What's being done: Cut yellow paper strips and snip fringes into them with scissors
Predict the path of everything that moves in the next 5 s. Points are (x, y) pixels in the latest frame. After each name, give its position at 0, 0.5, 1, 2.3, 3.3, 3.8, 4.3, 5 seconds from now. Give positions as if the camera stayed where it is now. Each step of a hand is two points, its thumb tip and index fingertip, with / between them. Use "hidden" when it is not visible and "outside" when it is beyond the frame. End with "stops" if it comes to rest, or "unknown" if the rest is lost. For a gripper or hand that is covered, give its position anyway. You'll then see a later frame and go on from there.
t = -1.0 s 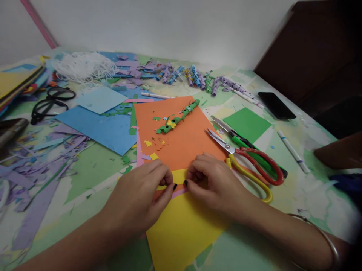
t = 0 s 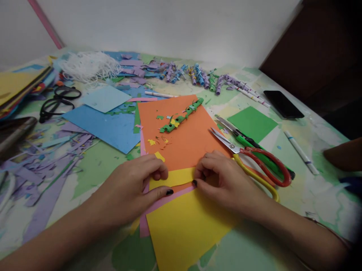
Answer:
green and black utility knife: (253, 145) (253, 145) (253, 145) (253, 145) (253, 145) (253, 145) (253, 145) (244, 140)
left hand: (166, 184)/(163, 183) (164, 178)/(165, 185) (166, 182)/(163, 183) (175, 180)/(164, 182) (164, 194)/(188, 186) unknown
right hand: (202, 179)/(200, 184) (200, 179)/(200, 184) (198, 181)/(196, 186) (198, 181)/(198, 183) (209, 180)/(211, 181) (209, 179)/(211, 180) (209, 171)/(206, 175) (260, 139)/(261, 140)

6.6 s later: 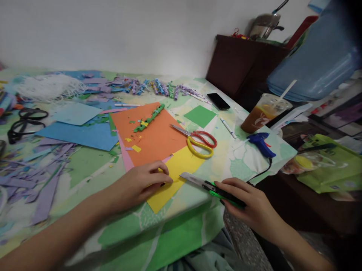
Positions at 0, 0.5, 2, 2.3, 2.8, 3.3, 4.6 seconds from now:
right hand: (227, 197)/(215, 186) (225, 196)/(212, 184) (226, 192)/(208, 180) (225, 192)/(208, 182) (224, 194)/(208, 186) stops

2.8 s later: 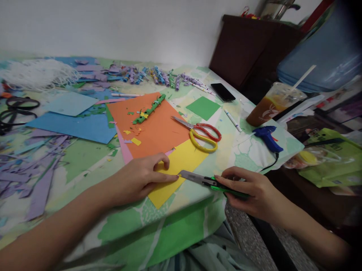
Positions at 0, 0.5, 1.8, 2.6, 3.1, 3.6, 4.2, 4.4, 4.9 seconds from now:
yellow paper strip: (171, 171) (171, 172) (170, 172) (172, 176) (173, 175) (175, 178) hidden hidden hidden
green and black utility knife: (215, 184) (216, 185) (214, 188) (213, 192) stops
left hand: (163, 176)/(181, 178) (164, 177)/(179, 180) (162, 179)/(178, 179) (168, 175)/(179, 176) (180, 173)/(180, 178) stops
right hand: (230, 190)/(213, 182) (228, 192)/(212, 182) (227, 195)/(212, 184) (225, 202)/(211, 188) (224, 204)/(210, 188) (225, 204)/(211, 189) (225, 206)/(211, 191) (225, 207)/(211, 192) (224, 208)/(209, 192)

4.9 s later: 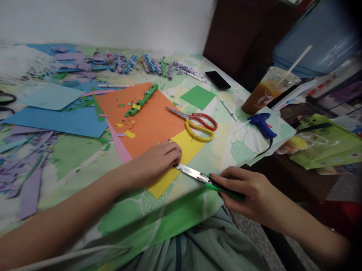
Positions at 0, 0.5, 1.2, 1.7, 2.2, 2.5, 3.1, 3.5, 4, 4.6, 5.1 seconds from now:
green and black utility knife: (209, 181) (209, 182) (207, 182) (208, 183) (205, 183) (205, 184) (203, 184) (204, 184) (202, 183) stops
left hand: (176, 160)/(176, 167) (176, 160)/(176, 168) (176, 160)/(176, 167) (176, 160)/(176, 167) (177, 160)/(176, 167) (176, 160)/(176, 168) (177, 160)/(176, 168) (177, 159)/(176, 168) (176, 159)/(176, 168) (159, 167)/(164, 173) (157, 169)/(159, 177)
right hand: (220, 193)/(206, 179) (219, 193)/(205, 180) (217, 194)/(205, 180) (217, 196)/(203, 181) (215, 195)/(202, 181) (215, 196)/(203, 182) (214, 195)/(200, 183) (213, 195)/(200, 182) (212, 196)/(201, 183) (212, 192)/(200, 179) (213, 192)/(201, 179)

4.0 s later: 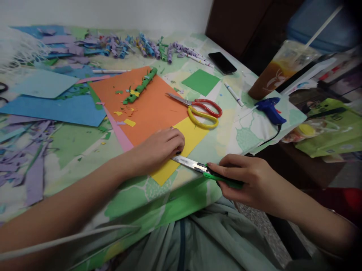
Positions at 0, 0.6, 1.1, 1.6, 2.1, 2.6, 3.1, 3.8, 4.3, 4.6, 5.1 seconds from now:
yellow paper strip: hidden (166, 153) (166, 154) (166, 154) (165, 155) (163, 156) (171, 160) (168, 155) (135, 111) (107, 91) (107, 95)
green and black utility knife: (207, 171) (207, 168) (207, 168) (204, 168) (205, 168) (204, 167) (217, 148) (216, 85) (219, 90) (221, 93) (221, 93)
red and yellow scissors: (195, 108) (195, 108) (195, 108) (195, 108) (195, 108) (195, 108) (195, 108) (195, 105) (190, 100) (192, 94) (154, 68)
left hand: (179, 147)/(180, 155) (162, 155)/(168, 161) (160, 157)/(163, 165) (161, 157)/(163, 165) (161, 158)/(163, 164) (160, 157)/(165, 158) (168, 156)/(168, 161) (157, 158)/(163, 157) (146, 106)/(140, 124) (118, 87)/(124, 101) (115, 91)/(118, 103)
right hand: (218, 183)/(206, 170) (218, 179)/(205, 167) (219, 179)/(206, 166) (219, 178)/(205, 166) (219, 176)/(205, 165) (219, 176)/(205, 163) (230, 158)/(221, 144) (208, 112)/(200, 102) (193, 110)/(194, 91) (195, 99)/(192, 82) (162, 99)/(150, 70)

